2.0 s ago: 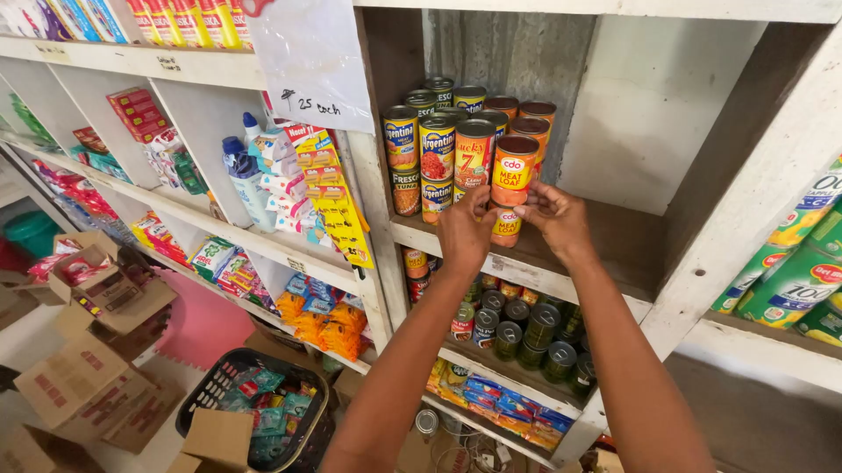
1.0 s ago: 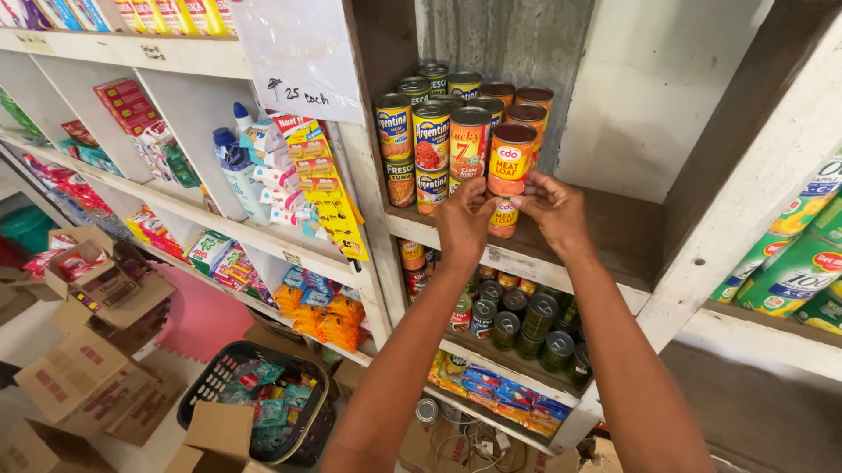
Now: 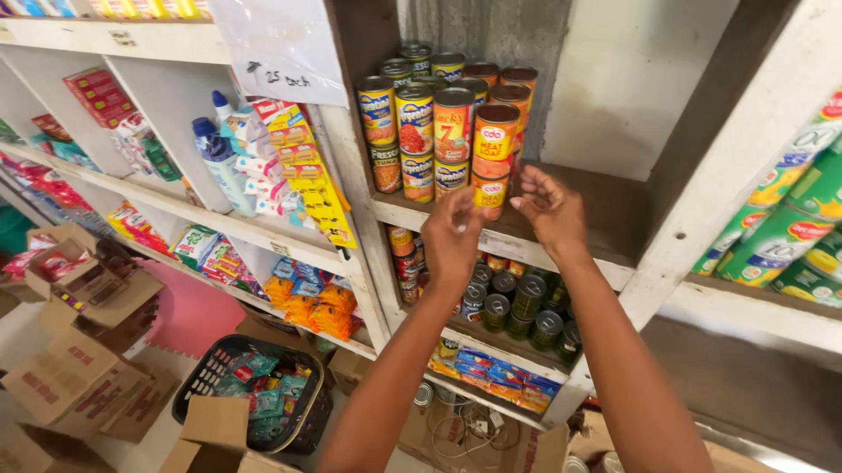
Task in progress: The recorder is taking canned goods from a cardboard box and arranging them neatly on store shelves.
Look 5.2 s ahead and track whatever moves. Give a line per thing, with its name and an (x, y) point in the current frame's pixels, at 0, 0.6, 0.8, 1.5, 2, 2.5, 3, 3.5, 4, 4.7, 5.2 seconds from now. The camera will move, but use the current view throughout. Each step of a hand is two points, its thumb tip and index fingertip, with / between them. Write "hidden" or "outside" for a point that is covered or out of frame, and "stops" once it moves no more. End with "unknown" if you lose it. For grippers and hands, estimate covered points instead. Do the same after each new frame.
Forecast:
orange CDO meat loaf can: hidden outside outside outside outside outside outside outside (526, 447) (529, 382) (563, 269)
left hand: (484, 210)/(471, 190) outside outside outside outside outside outside outside (501, 423)/(540, 441) (535, 391)/(506, 334) (559, 290)/(533, 253)
right hand: (514, 201)/(527, 168) outside outside outside outside outside outside outside (560, 462)/(552, 439) (562, 379)/(531, 374) (580, 258)/(574, 244)

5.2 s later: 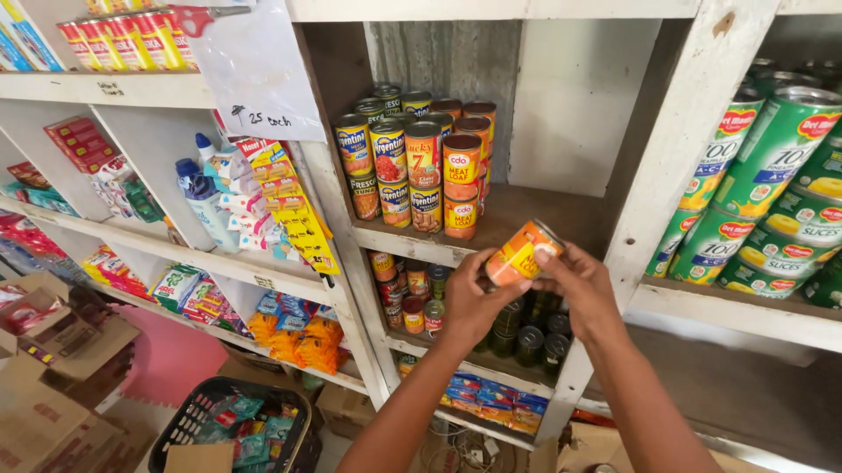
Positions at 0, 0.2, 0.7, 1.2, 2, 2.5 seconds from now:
orange CDO meat loaf can: (522, 255) (529, 224) (526, 182) (511, 179) stops
left hand: (526, 283)/(503, 253) (533, 252)/(509, 226) (516, 226)/(500, 192) (527, 227)/(502, 197) stops
right hand: (542, 255)/(537, 245) (533, 234)/(532, 233) (520, 196)/(531, 185) (503, 193)/(519, 181) (504, 202)/(514, 187) (502, 203)/(515, 187)

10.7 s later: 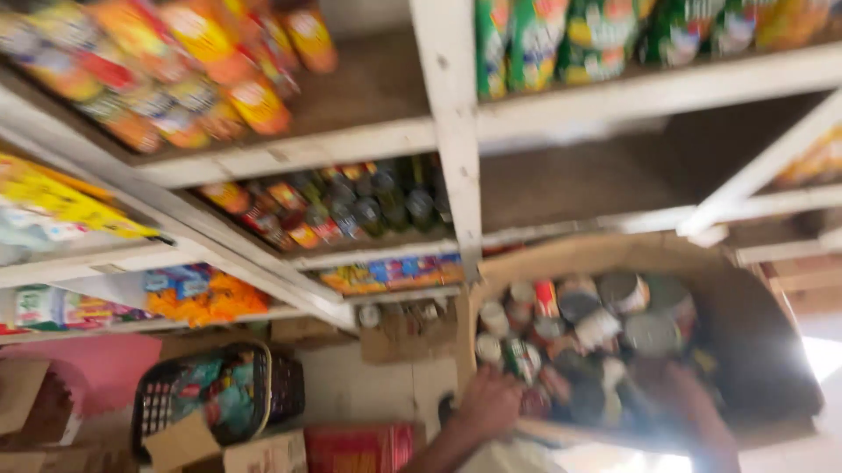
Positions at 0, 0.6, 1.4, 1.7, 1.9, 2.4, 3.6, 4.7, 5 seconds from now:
small Lucky 7 can: (489, 349) (489, 349) (489, 349) (489, 349) (489, 349) (489, 349) (493, 322) (486, 319) (398, 288)
left hand: (519, 399)/(512, 395) (510, 393)/(511, 386) (503, 386)/(504, 377) (502, 385)/(502, 381) (503, 385)/(504, 380) (504, 389)/(507, 377) (503, 389)/(506, 380) (491, 335)/(475, 301) (435, 302)/(416, 263)
right hand: (657, 367)/(648, 360) (662, 336)/(658, 330) (621, 369)/(641, 335) (626, 366)/(659, 341) (631, 364)/(654, 348) (558, 337)/(549, 325) (490, 345)/(486, 313) (508, 307)/(489, 298) (436, 280)/(434, 260)

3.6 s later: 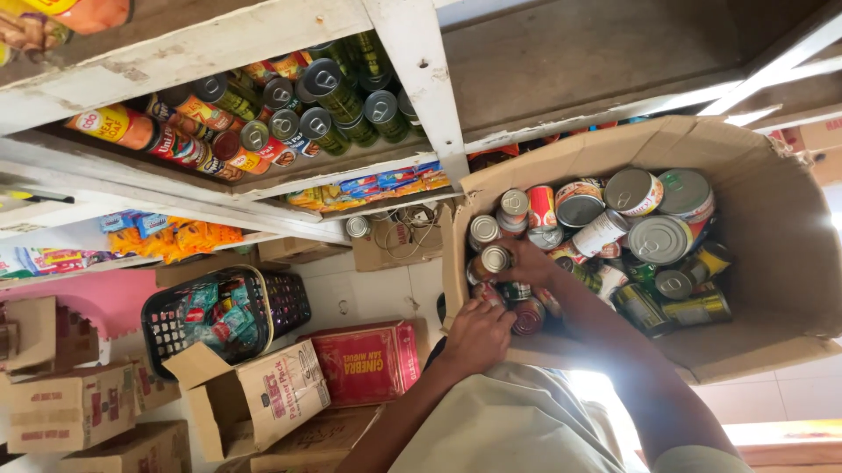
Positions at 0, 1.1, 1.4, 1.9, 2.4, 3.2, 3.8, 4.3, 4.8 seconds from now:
small Lucky 7 can: (491, 263) (478, 271) (362, 255) (163, 65) outside outside hidden hidden hidden
left hand: (507, 332)/(509, 322) (488, 281)/(468, 242) (411, 260)/(386, 213) (264, 105)/(177, 37) (250, 53)/(209, 14) (256, 32)/(212, 15) (308, 104)/(266, 47) (487, 284)/(497, 268) (478, 290)/(489, 277)
right hand: (493, 281)/(487, 246) (507, 245)/(485, 235) (411, 233)/(410, 205) (253, 95)/(264, 44) outside outside (263, 31)/outside (552, 256)/(541, 242) (517, 319)/(503, 295)

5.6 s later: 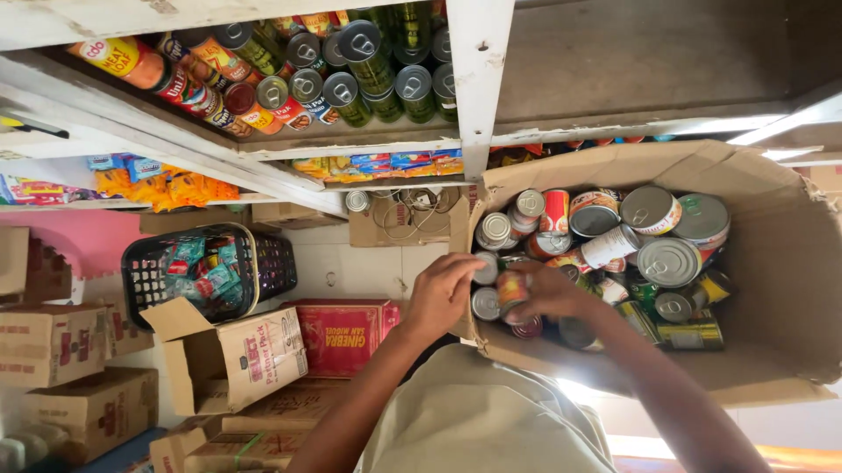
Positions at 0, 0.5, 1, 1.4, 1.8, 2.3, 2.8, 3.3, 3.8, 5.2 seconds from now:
small Lucky 7 can: (513, 296) (525, 273) (452, 227) (367, 110) outside outside outside outside hidden hidden
left hand: (471, 274)/(482, 263) (519, 308)/(513, 246) (444, 266)/(407, 221) (363, 180)/(298, 131) outside (230, 20)/outside (244, 33)/outside (263, 56)/outside (448, 236)/(464, 214) (493, 291)/(509, 276)
right hand: (515, 323)/(506, 273) (556, 261)/(529, 262) (470, 235)/(469, 204) (386, 136)/(396, 97) outside outside outside outside (538, 180)/(540, 149) (695, 320)/(702, 288)

